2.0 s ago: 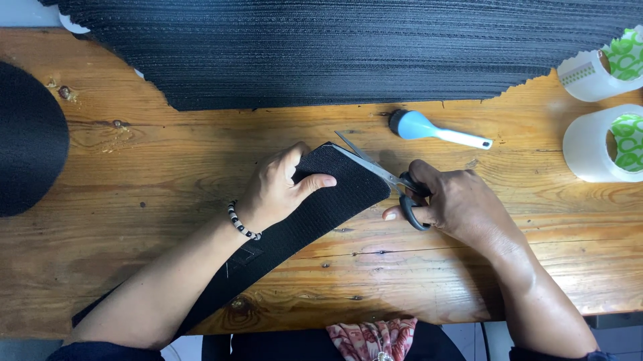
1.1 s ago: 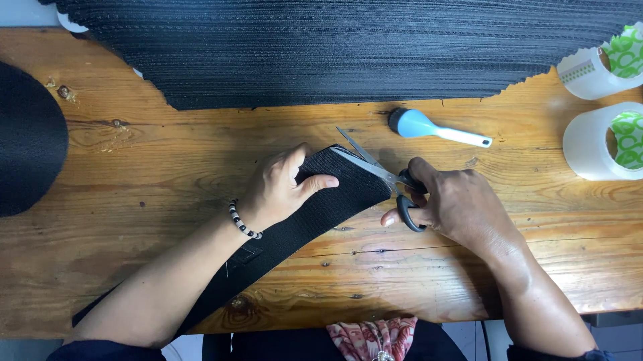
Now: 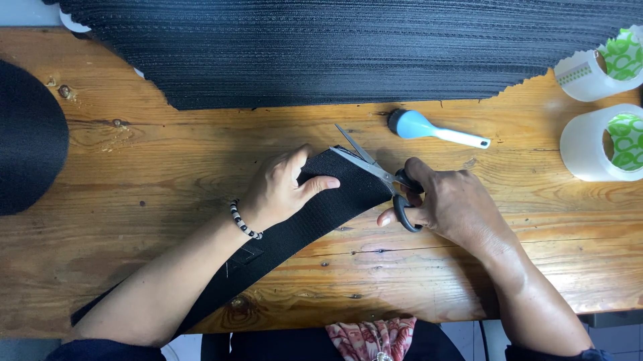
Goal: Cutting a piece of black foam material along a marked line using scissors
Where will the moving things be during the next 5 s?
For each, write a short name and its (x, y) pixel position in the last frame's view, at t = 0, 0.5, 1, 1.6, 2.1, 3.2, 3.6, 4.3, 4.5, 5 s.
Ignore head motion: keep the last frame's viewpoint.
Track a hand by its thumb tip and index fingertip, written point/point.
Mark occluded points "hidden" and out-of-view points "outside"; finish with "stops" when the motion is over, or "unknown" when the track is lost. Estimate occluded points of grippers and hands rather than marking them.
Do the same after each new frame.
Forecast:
black-handled scissors: (391, 179) (390, 179) (390, 180) (390, 178) (389, 176) (387, 176) (385, 175) (386, 172) (385, 173) (400, 170)
left hand: (333, 181)/(313, 165) (333, 180)/(314, 165) (335, 181)/(316, 166) (340, 177)/(318, 162) (339, 174)/(318, 159) (341, 174)/(319, 160) (345, 177)/(324, 160) (344, 179)/(324, 159) (347, 179)/(326, 160) (351, 184)/(329, 159)
right hand: (381, 217)/(411, 190) (379, 217)/(410, 192) (379, 218)/(411, 190) (379, 216)/(412, 190) (380, 211)/(412, 189) (376, 209)/(408, 187) (372, 212)/(408, 189) (374, 207)/(408, 190) (376, 204)/(405, 192) (373, 186)/(388, 164)

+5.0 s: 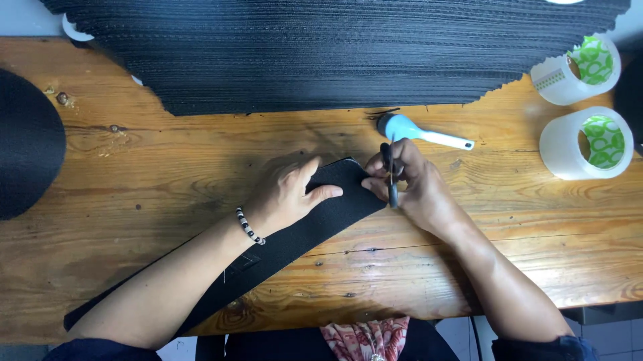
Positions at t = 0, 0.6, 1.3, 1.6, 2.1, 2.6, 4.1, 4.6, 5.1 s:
black-handled scissors: (390, 170) (413, 156) (385, 155) (406, 147) (411, 181) (411, 172) stops
left hand: (343, 184)/(323, 160) (336, 174)/(324, 163) (336, 173)/(325, 164) (333, 175)/(322, 168) (321, 170)/(302, 179) (322, 172)/(301, 180) (346, 181)/(327, 182) stops
right hand: (365, 186)/(378, 165) (395, 184)/(401, 150) (365, 171)/(377, 153) (389, 187)/(401, 167) (423, 218)/(419, 206) (422, 211)/(419, 200) (428, 197)/(426, 187) (422, 205)/(432, 191) (417, 204)/(436, 189)

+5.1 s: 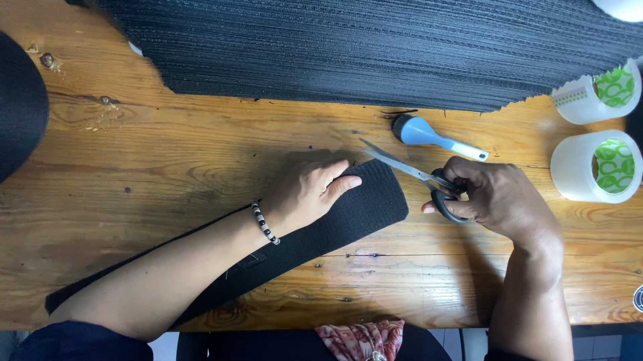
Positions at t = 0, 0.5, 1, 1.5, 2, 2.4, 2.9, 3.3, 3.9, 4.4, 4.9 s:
black-handled scissors: (424, 176) (420, 176) (434, 176) (424, 178) (420, 177) (420, 176) (421, 178) (419, 176) (418, 178) (410, 174) (447, 151)
right hand: (427, 212)/(449, 198) (423, 212)/(444, 195) (441, 216)/(453, 196) (431, 217)/(442, 195) (431, 211)/(438, 194) (435, 207)/(436, 196) (431, 212)/(447, 195) (435, 206)/(435, 197) (424, 212)/(449, 192) (424, 208)/(430, 184) (448, 185)/(451, 171)

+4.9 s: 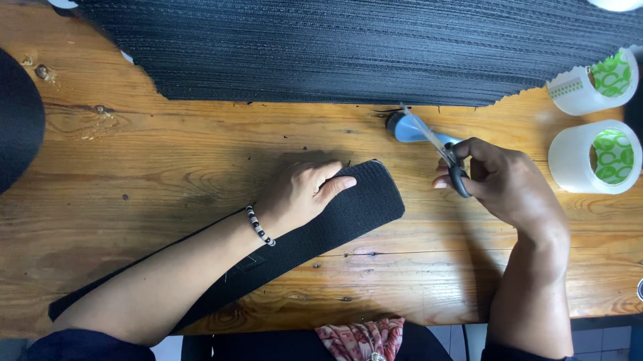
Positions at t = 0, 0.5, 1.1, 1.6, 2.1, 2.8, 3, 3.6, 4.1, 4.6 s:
black-handled scissors: (442, 148) (421, 179) (416, 177) (414, 178) (412, 178) (415, 177) (414, 176) (409, 176) stops
left hand: (353, 182)/(330, 184) (353, 180)/(329, 186) (354, 181)/(332, 184) (354, 181)/(335, 183) (352, 183)/(343, 176) (353, 181)/(335, 187) (352, 182)/(341, 178) (354, 180)/(332, 187) stops
right hand: (444, 182)/(447, 169) (432, 219)/(437, 190) (437, 207)/(433, 190) (435, 207)/(428, 191) (432, 205)/(428, 188) (420, 212)/(442, 195) (425, 209)/(440, 196) (417, 211)/(440, 190) (414, 211)/(427, 191) (411, 215)/(435, 193)

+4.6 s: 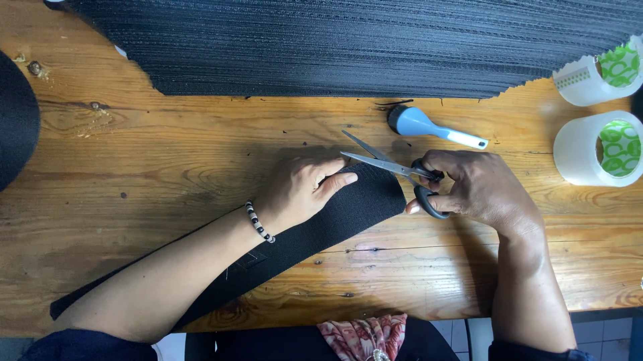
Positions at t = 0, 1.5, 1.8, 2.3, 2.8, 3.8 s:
black-handled scissors: (407, 170) (435, 150) (431, 162) (425, 170) (426, 168) (417, 169)
right hand: (412, 211)/(437, 188) (444, 177)/(445, 171) (449, 187)/(439, 174) (448, 196)/(438, 175) (450, 191)/(445, 168) (442, 190)/(439, 168)

